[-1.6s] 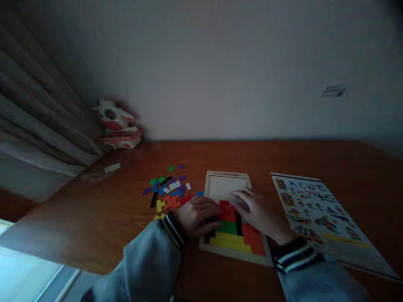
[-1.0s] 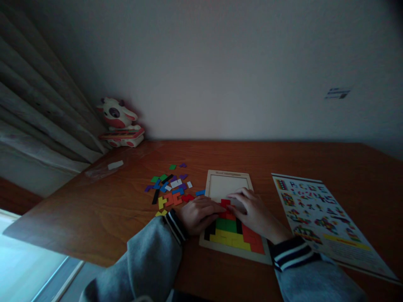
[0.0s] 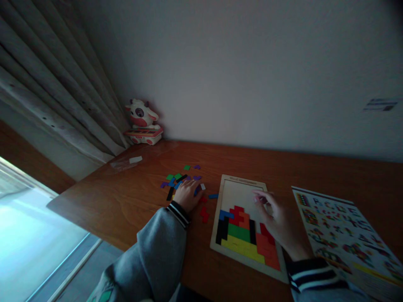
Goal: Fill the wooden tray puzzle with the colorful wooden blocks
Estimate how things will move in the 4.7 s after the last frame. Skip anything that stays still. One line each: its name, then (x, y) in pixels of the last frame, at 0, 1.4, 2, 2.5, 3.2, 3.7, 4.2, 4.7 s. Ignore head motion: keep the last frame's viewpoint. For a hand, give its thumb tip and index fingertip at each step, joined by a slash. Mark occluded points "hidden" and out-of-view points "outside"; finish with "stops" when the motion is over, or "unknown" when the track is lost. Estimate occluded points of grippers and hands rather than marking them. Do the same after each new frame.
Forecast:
purple T-shaped block: (261, 199) (254, 195) (257, 192) (245, 199) (244, 201) (239, 199) stops
blue L-shaped block: (213, 196) hidden (210, 187) (250, 207) (262, 205) (265, 200) (266, 204) (284, 204)
right hand: (256, 199)/(252, 194) (259, 197)/(255, 195) (261, 195)/(259, 191) (253, 205)/(247, 204) (265, 205)/(259, 204) (267, 199)/(264, 194) (265, 204)/(262, 198) (285, 200)/(288, 207)

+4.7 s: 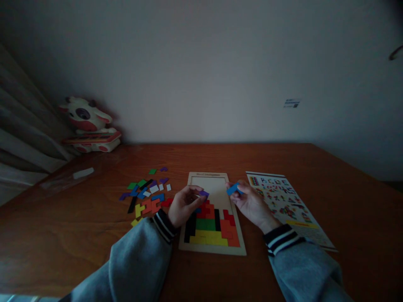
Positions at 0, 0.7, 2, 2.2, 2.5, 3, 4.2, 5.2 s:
purple T-shaped block: (203, 194) (203, 193) (207, 201) (208, 203) (220, 201) (228, 208) (227, 212) (227, 212)
blue L-shaped block: (234, 190) (227, 191) (220, 213) stops
left hand: (206, 198)/(202, 192) (205, 197)/(201, 189) (209, 203)/(208, 201) (211, 207)/(210, 203) (210, 205)/(210, 200) (210, 203)/(209, 200) (168, 183)/(168, 178) (175, 181)/(169, 173)
right hand: (238, 186)/(241, 191) (229, 191)/(227, 182) (215, 206)/(214, 206) (214, 207)/(213, 204) (223, 201)/(220, 200) (228, 205)/(227, 207) stops

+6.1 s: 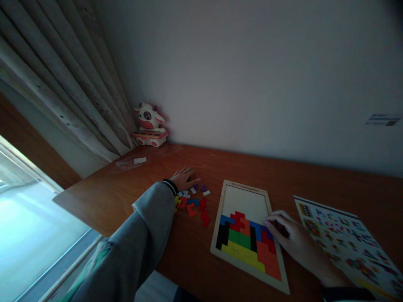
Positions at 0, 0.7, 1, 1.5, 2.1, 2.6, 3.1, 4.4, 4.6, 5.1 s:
green square block: hidden (176, 180) (180, 184) (177, 183) (179, 184) (180, 179) (184, 185) (186, 180) (191, 176) (194, 179)
left hand: (199, 182)/(195, 172) (182, 207)/(179, 185) (181, 189)/(183, 181) (183, 184)/(185, 180) (186, 186)/(187, 183) (184, 181)/(186, 179) (190, 186)/(192, 184) (190, 183)/(189, 178) (194, 178)/(192, 174) (196, 181)/(195, 179)

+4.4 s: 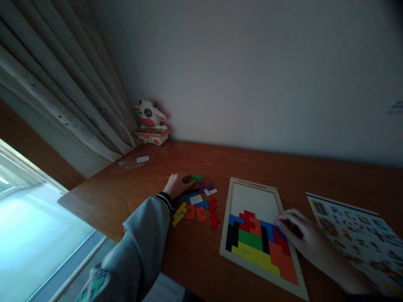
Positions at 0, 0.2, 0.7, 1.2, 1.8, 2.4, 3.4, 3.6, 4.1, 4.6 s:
green square block: (190, 179) (195, 174) (198, 177) (203, 174) (250, 188) (254, 202) (265, 197) (276, 191) stops
left hand: (195, 181)/(193, 176) (199, 176)/(197, 172) (201, 179)/(200, 177) (203, 178)/(201, 173) (250, 194)/(249, 192) (256, 208)/(255, 203) (241, 189)/(243, 188) (225, 175)/(226, 175) (216, 177)/(217, 177) (218, 232)/(219, 211)
right hand: (277, 224)/(276, 225) (277, 223)/(275, 224) (278, 223)/(276, 225) (280, 221)/(278, 221) (252, 206)/(254, 185) (254, 212)/(255, 193) (263, 204)/(264, 192) (273, 197)/(276, 187) (273, 196)/(274, 189) (271, 196)/(273, 190)

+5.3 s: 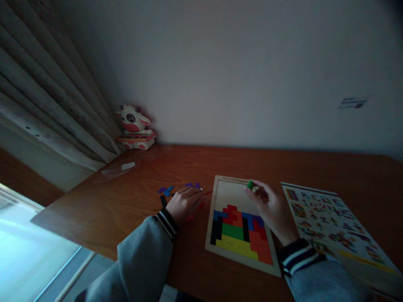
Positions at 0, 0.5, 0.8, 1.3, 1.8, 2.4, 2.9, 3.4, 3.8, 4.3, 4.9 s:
red zigzag block: (205, 194) (223, 204) (224, 205) (223, 206) (227, 208) stops
green square block: (250, 185) (249, 186) (244, 190) (231, 212) (235, 206) (249, 191) (243, 204) (251, 205) (257, 204) (257, 207) (259, 207)
left hand: (204, 199)/(209, 197) (217, 209)/(224, 205) (219, 214)/(229, 208) (219, 216)/(228, 212) (221, 220)/(232, 211) (224, 225)/(229, 218) (224, 224)/(228, 219) (224, 224)/(228, 219) (225, 223)/(228, 219) (234, 223)/(240, 214) (241, 226)/(247, 216)
right hand: (247, 189)/(251, 183) (247, 190)/(248, 183) (241, 195)/(242, 187) (230, 220)/(227, 208) (233, 213)/(231, 202) (246, 194)/(248, 187) (238, 208)/(239, 201) (247, 212)/(246, 202) (253, 209)/(251, 201) (253, 203)/(252, 201) (253, 209)/(251, 203)

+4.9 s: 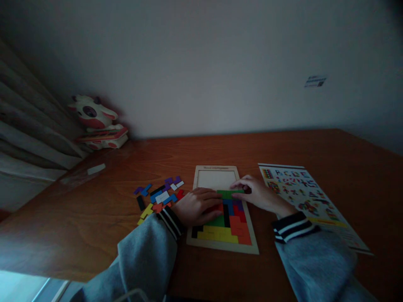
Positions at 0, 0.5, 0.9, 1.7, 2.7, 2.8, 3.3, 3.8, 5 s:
green square block: (239, 192) (241, 192) (237, 184) (239, 184) (242, 181) (239, 179) (228, 182) (228, 182) (239, 183)
green square block: (229, 194) (229, 194) (229, 194) (231, 192) (231, 182) (229, 178) hidden hidden hidden
green square block: (222, 195) (222, 195) (222, 195) (222, 190) (217, 182) (214, 177) (223, 173) (226, 174) hidden
left hand: (221, 215)/(227, 203) (221, 215)/(226, 203) (221, 214)/(226, 203) (223, 213)/(227, 198) (218, 187)/(219, 179) (216, 182)/(215, 175) (230, 189)/(227, 179) (225, 193)/(223, 181) (142, 221)/(152, 211)
right hand: (232, 195)/(231, 190) (238, 192)/(237, 189) (237, 180)/(235, 180) (231, 194)/(231, 185) (230, 186)/(231, 181) (230, 182)/(229, 177) (229, 177)/(226, 176) (227, 179)/(227, 176) (237, 178)/(232, 172)

